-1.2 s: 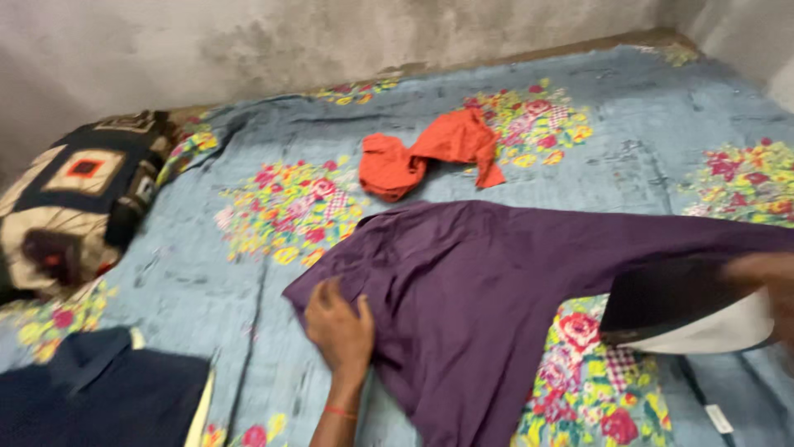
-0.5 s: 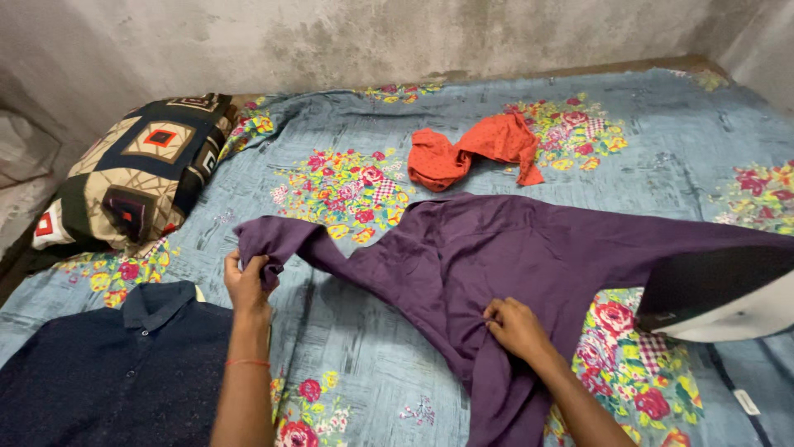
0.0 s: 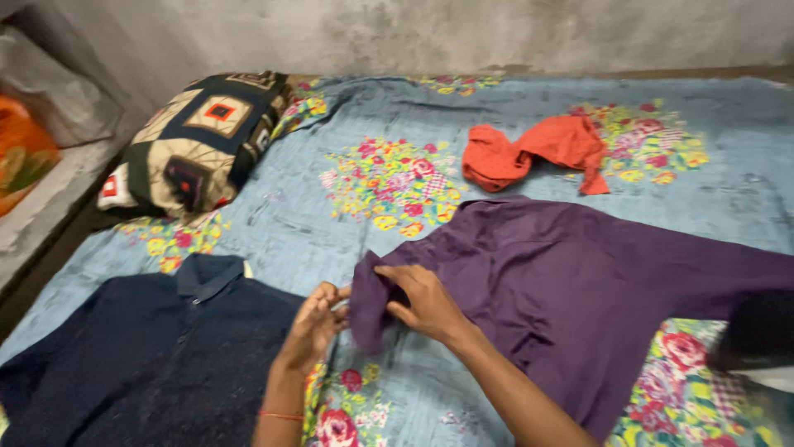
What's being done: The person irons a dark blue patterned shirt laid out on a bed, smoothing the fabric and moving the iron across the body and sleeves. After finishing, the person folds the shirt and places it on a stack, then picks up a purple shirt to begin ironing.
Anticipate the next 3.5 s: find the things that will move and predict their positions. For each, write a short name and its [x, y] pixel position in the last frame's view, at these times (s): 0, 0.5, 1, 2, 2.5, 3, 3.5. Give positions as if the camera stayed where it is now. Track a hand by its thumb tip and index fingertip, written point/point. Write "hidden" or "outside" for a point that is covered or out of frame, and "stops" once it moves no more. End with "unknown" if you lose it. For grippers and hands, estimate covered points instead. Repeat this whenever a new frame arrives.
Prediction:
purple shirt: [564, 286] [550, 284] [543, 280] [512, 240] [509, 254] [497, 271] [506, 293]
left hand: [322, 304]/[331, 298] [336, 321]/[344, 313] [239, 312]/[241, 316] [156, 224]/[152, 206] [185, 248]/[180, 243] [447, 345]/[432, 366] [466, 401]/[483, 400]
right hand: [390, 310]/[383, 267] [403, 283]/[405, 274] [380, 313]/[379, 301] [422, 178]/[433, 176] [402, 210]/[409, 200] [518, 310]/[521, 299] [546, 409]/[545, 411]

